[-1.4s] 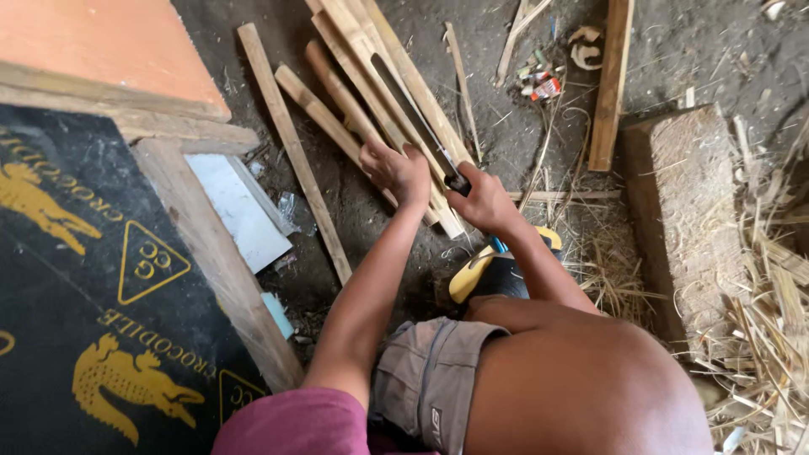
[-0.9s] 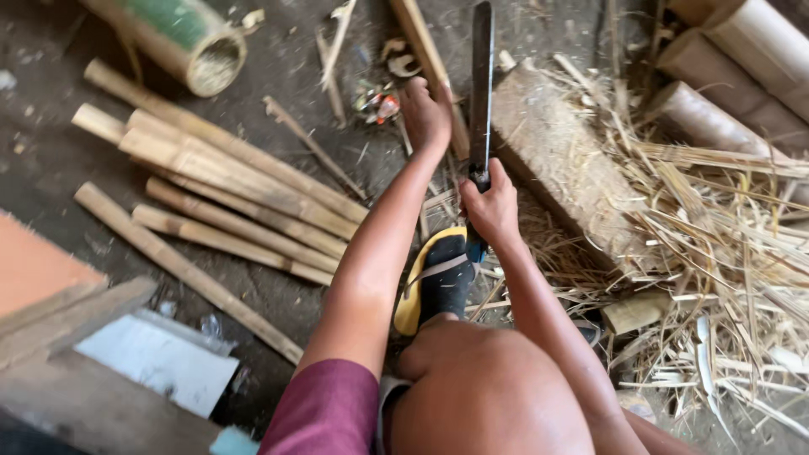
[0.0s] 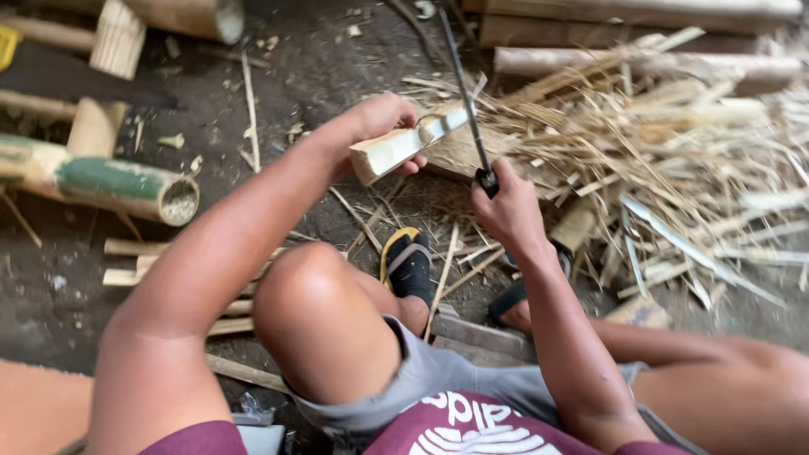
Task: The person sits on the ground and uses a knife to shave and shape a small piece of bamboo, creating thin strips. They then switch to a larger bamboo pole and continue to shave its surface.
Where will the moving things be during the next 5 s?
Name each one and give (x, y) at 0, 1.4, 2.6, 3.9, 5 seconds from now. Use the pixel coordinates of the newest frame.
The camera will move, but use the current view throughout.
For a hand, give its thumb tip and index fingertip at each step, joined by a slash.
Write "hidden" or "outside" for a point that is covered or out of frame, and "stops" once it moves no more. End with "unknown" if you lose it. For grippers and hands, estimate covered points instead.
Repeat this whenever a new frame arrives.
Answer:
machete with dark handle: (470, 114) (538, 165) (592, 168) (549, 134) (634, 186)
split bamboo slat: (415, 136) (562, 203) (587, 222) (587, 194) (576, 210)
left hand: (412, 118)/(421, 129) (499, 170)/(492, 189) (506, 180)/(497, 203) (520, 164)/(516, 177) (509, 167)/(511, 187)
right hand: (475, 183)/(489, 177) (531, 261)/(542, 258) (553, 281)/(567, 288) (527, 231)/(547, 224) (569, 248)/(588, 256)

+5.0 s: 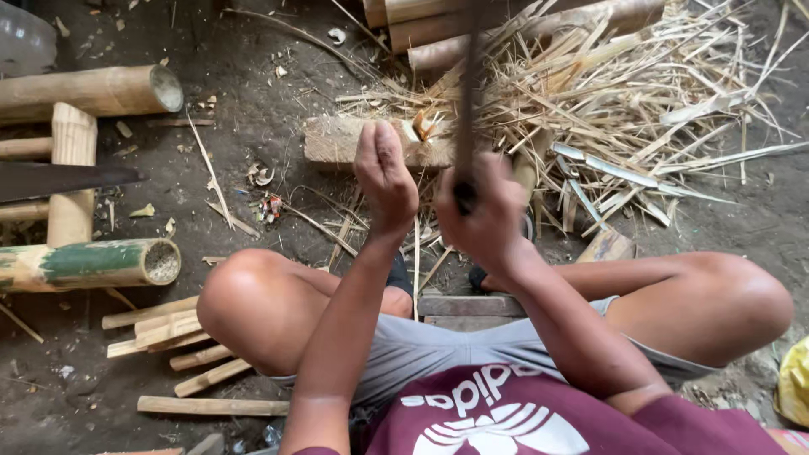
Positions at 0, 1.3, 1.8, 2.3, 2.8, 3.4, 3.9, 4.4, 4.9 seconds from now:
machete with dark handle: (469, 101) (459, 93) (404, 119) (404, 118) (423, 120) (418, 113) (428, 123) (387, 118) (398, 117)
split bamboo slat: (410, 131) (423, 126) (384, 116) (382, 93) (383, 87) (389, 67) (381, 62) (383, 121) (384, 123)
left hand: (381, 132)/(397, 150) (394, 133)/(403, 141) (353, 111)/(363, 135) (349, 83)/(353, 109) (350, 84)/(353, 108) (353, 50)/(361, 81) (338, 47)/(353, 71) (340, 123)/(353, 148) (340, 145)/(357, 159)
right hand: (450, 173)/(467, 174) (450, 176)/(463, 169) (440, 188)/(440, 176) (427, 177)/(434, 172) (433, 173)/(436, 172) (427, 166)/(437, 149) (433, 174)/(442, 165) (432, 197)/(435, 182) (429, 205)/(440, 185)

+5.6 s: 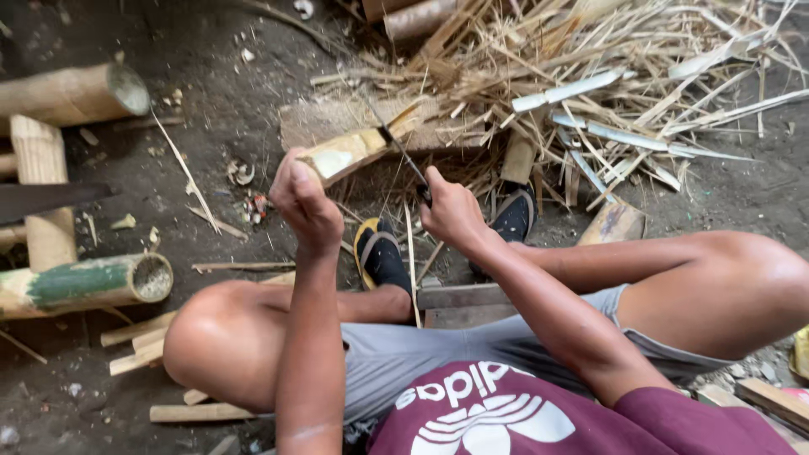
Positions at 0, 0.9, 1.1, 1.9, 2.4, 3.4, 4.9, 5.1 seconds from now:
machete with dark handle: (394, 142) (375, 140) (399, 141) (419, 135) (433, 144) (384, 137) (373, 124) (410, 109)
split bamboo slat: (360, 145) (329, 133) (329, 127) (326, 122) (336, 118) (384, 170) (366, 154) (362, 138)
left hand: (295, 172)/(316, 178) (232, 144)/(269, 142) (241, 143)/(271, 154) (228, 132)/(262, 147) (244, 125)/(276, 134) (385, 194)/(352, 179) (382, 174)/(346, 166) (356, 157)/(326, 144)
right hand: (420, 211)/(427, 191) (414, 198)/(420, 181) (422, 199)/(426, 182) (437, 195)/(447, 180) (449, 198)/(459, 183) (435, 228)/(447, 215) (425, 199)/(440, 187) (439, 165)/(447, 148)

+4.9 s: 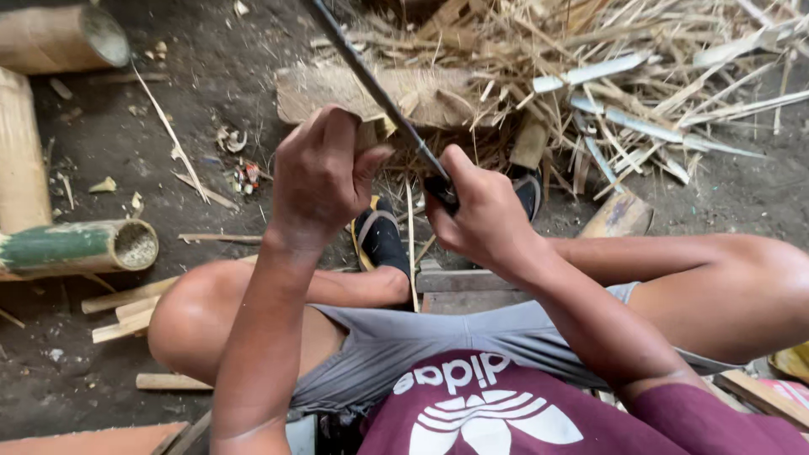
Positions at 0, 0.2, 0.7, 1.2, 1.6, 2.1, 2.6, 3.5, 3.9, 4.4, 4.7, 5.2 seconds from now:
machete with dark handle: (383, 101) (421, 91) (438, 112) (407, 131) (358, 151) (428, 149) (438, 129) (433, 121) (448, 127) (379, 126) (411, 138) (445, 110)
split bamboo slat: (375, 129) (372, 112) (373, 114) (410, 155) (416, 149) (399, 147) (386, 140) (391, 152) (381, 146) (390, 145) (386, 142) (379, 133)
left hand: (390, 150)/(354, 142) (365, 129)/(335, 116) (350, 126)/(330, 124) (401, 181)/(375, 181) (399, 186)/(373, 183) (369, 172)/(354, 172) (334, 161)/(328, 164) (365, 176)/(355, 171) (333, 168)/(330, 168) (348, 164)/(345, 172) (349, 167)/(345, 176) (317, 153)/(321, 159)
right hand: (433, 181)/(448, 169) (447, 151)/(456, 134) (450, 172)/(463, 158) (460, 223)/(468, 203) (444, 234)/(452, 215) (444, 199)/(454, 183) (454, 188)/(459, 176) (460, 196)/(459, 183) (463, 184)/(470, 170) (423, 224)/(436, 206) (439, 202)/(448, 185) (459, 178)/(464, 161)

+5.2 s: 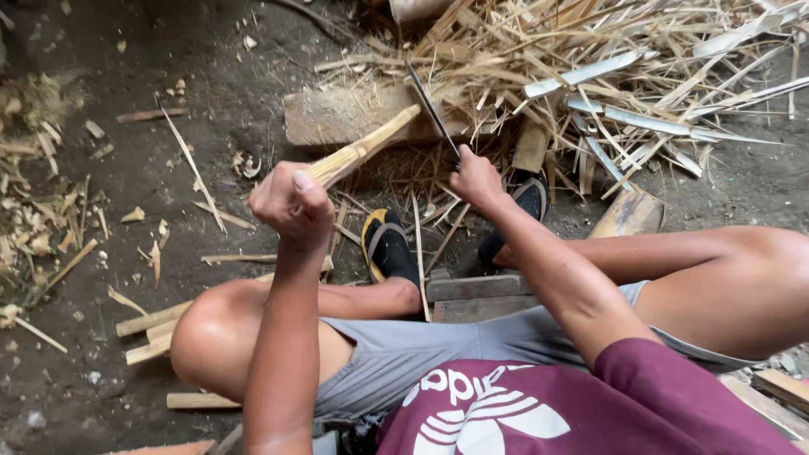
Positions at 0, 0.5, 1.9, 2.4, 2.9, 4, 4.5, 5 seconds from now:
machete with dark handle: (434, 114) (422, 125) (346, 128) (395, 128) (433, 150) (420, 203) (384, 292) (387, 299)
split bamboo slat: (360, 149) (348, 146) (340, 142) (332, 139) (344, 144) (380, 234) (380, 365) (385, 398)
left hand: (299, 175)/(306, 179) (278, 165)/(287, 177) (271, 151)/(297, 169) (258, 145)/(288, 169) (281, 134)/(269, 98) (407, 239)/(363, 222) (418, 357)/(375, 347) (430, 388)/(381, 381)
right hand: (453, 181)/(457, 163) (437, 181)/(443, 168) (395, 213)/(404, 197) (433, 196)/(440, 177) (454, 202)/(461, 187) (480, 298)/(485, 277) (480, 377)/(478, 347) (478, 388)/(476, 350)

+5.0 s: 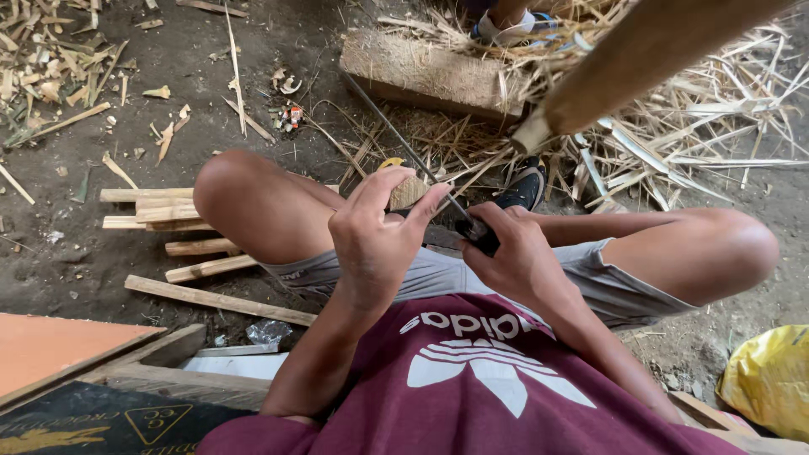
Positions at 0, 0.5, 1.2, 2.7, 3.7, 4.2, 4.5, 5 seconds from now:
machete with dark handle: (411, 152) (407, 129) (442, 32) (360, 27) (427, 72) (425, 69) (392, 32) (403, 64)
split bamboo slat: (404, 190) (398, 172) (410, 20) (393, 30) (380, 28) (389, 42) (403, 32) (401, 37)
left hand: (442, 189)/(406, 172) (429, 166)/(397, 148) (429, 27)/(406, 8) (366, 32)/(366, 33) (318, 16)/(331, 24) (354, 33)/(358, 47) (358, 36)/(362, 50) (353, 40)/(358, 47)
right hand: (463, 246)/(470, 212) (460, 229)/(466, 200) (459, 131)/(468, 120) (409, 118)/(420, 99) (437, 144)/(445, 124) (446, 146)/(452, 135) (422, 126)/(435, 113) (415, 120)/(428, 105)

